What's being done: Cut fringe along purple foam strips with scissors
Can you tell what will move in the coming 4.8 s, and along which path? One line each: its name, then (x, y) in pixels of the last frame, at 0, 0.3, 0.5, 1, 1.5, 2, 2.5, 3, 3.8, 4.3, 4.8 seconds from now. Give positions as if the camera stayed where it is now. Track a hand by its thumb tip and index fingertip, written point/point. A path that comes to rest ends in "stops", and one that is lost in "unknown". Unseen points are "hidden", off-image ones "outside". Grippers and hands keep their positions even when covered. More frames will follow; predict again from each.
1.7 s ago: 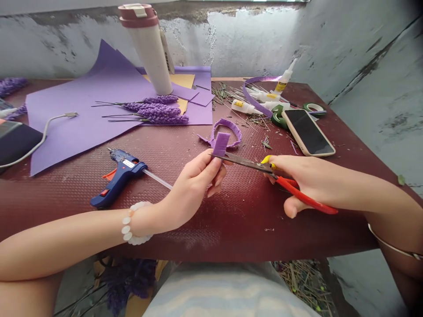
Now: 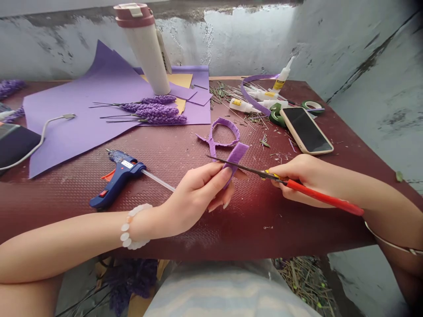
red and yellow scissors: (282, 180) (275, 179) (274, 177) (274, 177) (273, 176) (273, 176) (265, 173) (263, 174) (273, 177) (276, 180) (272, 176)
straight purple foam strip: (233, 162) (229, 162) (227, 158) (227, 159) (227, 158) (227, 156) (223, 153) (225, 154) stops
left hand: (258, 164)/(240, 186) (257, 160)/(237, 186) (257, 158)/(236, 182) (258, 159)/(239, 182) (255, 160)/(238, 181) (254, 159)/(237, 180) (246, 156)/(224, 177) (241, 160)/(223, 182) (253, 159)/(233, 182) (258, 161)/(238, 182) (253, 159)/(236, 179)
right hand: (269, 200)/(293, 188) (265, 214)/(281, 191) (271, 211)/(282, 189) (262, 209)/(288, 189) (261, 203)/(286, 187) (264, 206)/(285, 188) (251, 212)/(269, 179) (246, 205)/(273, 177) (260, 198)/(279, 192) (267, 212)/(285, 194) (263, 207)/(284, 190)

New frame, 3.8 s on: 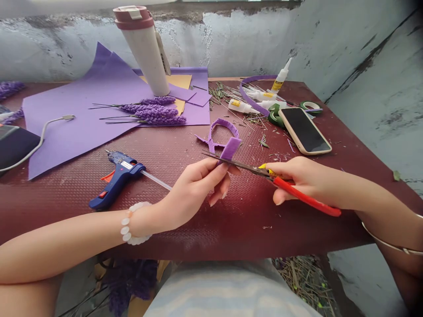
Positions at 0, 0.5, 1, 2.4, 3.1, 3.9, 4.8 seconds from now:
red and yellow scissors: (272, 177) (274, 179) (270, 176) (263, 175) (266, 176) (272, 180) (275, 179)
left hand: (251, 159)/(231, 182) (256, 161)/(237, 182) (251, 159)/(234, 179) (235, 169)/(224, 183) (248, 166)/(228, 187) (258, 166)/(238, 186) (255, 166)/(241, 185)
right hand: (259, 198)/(278, 191) (265, 212)/(283, 193) (261, 206)/(282, 190) (251, 215)/(265, 179) (252, 195)/(274, 184) (263, 215)/(278, 193) (265, 210)/(281, 196)

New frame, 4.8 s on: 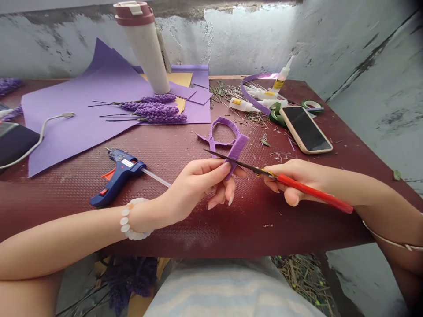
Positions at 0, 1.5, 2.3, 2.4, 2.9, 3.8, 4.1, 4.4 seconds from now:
red and yellow scissors: (277, 177) (277, 174) (268, 173) (269, 173) (265, 170) (264, 172) (265, 174) (268, 174)
straight purple foam strip: (234, 155) (226, 146) (229, 150) stops
left hand: (259, 162)/(243, 182) (249, 155)/(231, 172) (246, 162)/(230, 181) (245, 163)/(229, 183) (246, 163)/(227, 180) (247, 162)/(227, 183) (247, 164)/(228, 185) (251, 163)/(230, 184)
right hand: (267, 208)/(282, 194) (270, 214)/(272, 185) (256, 217)/(273, 181) (257, 217)/(274, 181) (252, 209)/(271, 175) (251, 208)/(274, 177) (250, 192)/(274, 178) (253, 190)/(277, 180)

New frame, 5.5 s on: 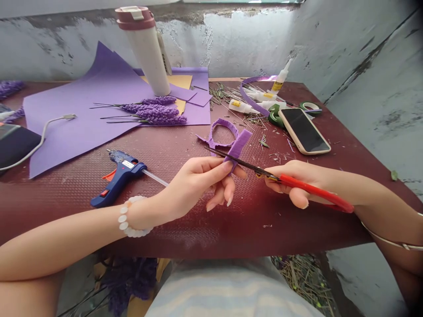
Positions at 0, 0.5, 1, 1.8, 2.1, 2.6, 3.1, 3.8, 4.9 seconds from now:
red and yellow scissors: (278, 178) (278, 178) (272, 176) (264, 175) (267, 174) (274, 180) (274, 178) (274, 177) (271, 173)
straight purple foam strip: (235, 151) (235, 152) (227, 141) (231, 151) (233, 150) (238, 154) (237, 152) (236, 151) (229, 144)
left hand: (262, 160)/(242, 182) (259, 162)/(241, 182) (248, 152)/(234, 170) (248, 162)/(232, 179) (250, 162)/(233, 183) (255, 162)/(239, 185) (253, 164)/(242, 183) (255, 163)/(243, 181) (248, 155)/(228, 175)

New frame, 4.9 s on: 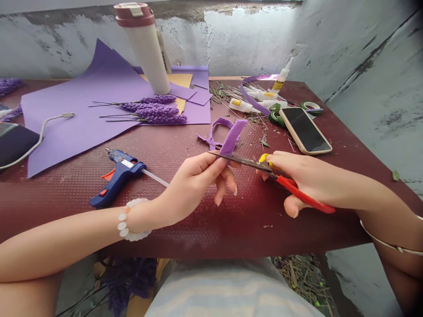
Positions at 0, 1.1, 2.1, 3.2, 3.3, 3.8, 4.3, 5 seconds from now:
red and yellow scissors: (273, 173) (268, 174) (278, 181) (274, 179) (274, 179) (275, 175) (267, 174) (268, 175)
straight purple foam strip: (230, 144) (233, 148) (237, 150) (235, 149) (236, 149) (228, 138) (232, 146) (232, 146)
left hand: (250, 155)/(230, 176) (247, 159)/(229, 177) (264, 163)/(232, 190) (260, 162)/(229, 188) (261, 161)/(229, 187) (250, 150)/(223, 176) (249, 157)/(229, 178) (250, 160)/(229, 179)
right hand: (261, 212)/(264, 180) (253, 194)/(281, 181) (267, 209)/(283, 196) (261, 202)/(284, 192) (261, 202)/(283, 192) (267, 211)/(272, 186) (252, 209)/(272, 180) (256, 194)/(275, 187)

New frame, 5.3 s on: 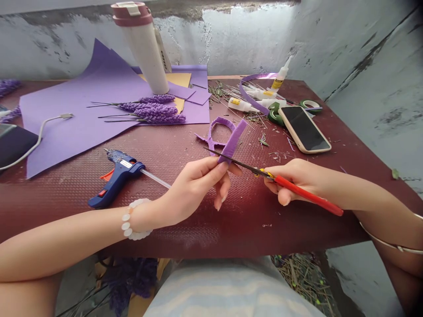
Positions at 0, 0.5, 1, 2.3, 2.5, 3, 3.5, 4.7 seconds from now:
red and yellow scissors: (272, 177) (275, 179) (275, 177) (265, 174) (265, 175) (272, 176) (274, 177) (265, 171)
straight purple foam strip: (231, 145) (233, 149) (234, 148) (228, 142) (227, 143) (229, 144) (232, 145) (224, 137)
left hand: (251, 159)/(235, 179) (257, 167)/(235, 187) (249, 166)/(239, 184) (244, 157)/(228, 176) (245, 159)/(229, 176) (251, 160)/(234, 181) (250, 164)/(235, 185) (229, 161)/(224, 173)
right hand: (264, 204)/(283, 196) (265, 216)/(280, 197) (265, 207)/(284, 197) (254, 197)/(270, 184) (257, 192)/(269, 186) (265, 207)/(280, 195) (264, 203)/(279, 196) (251, 200)/(272, 176)

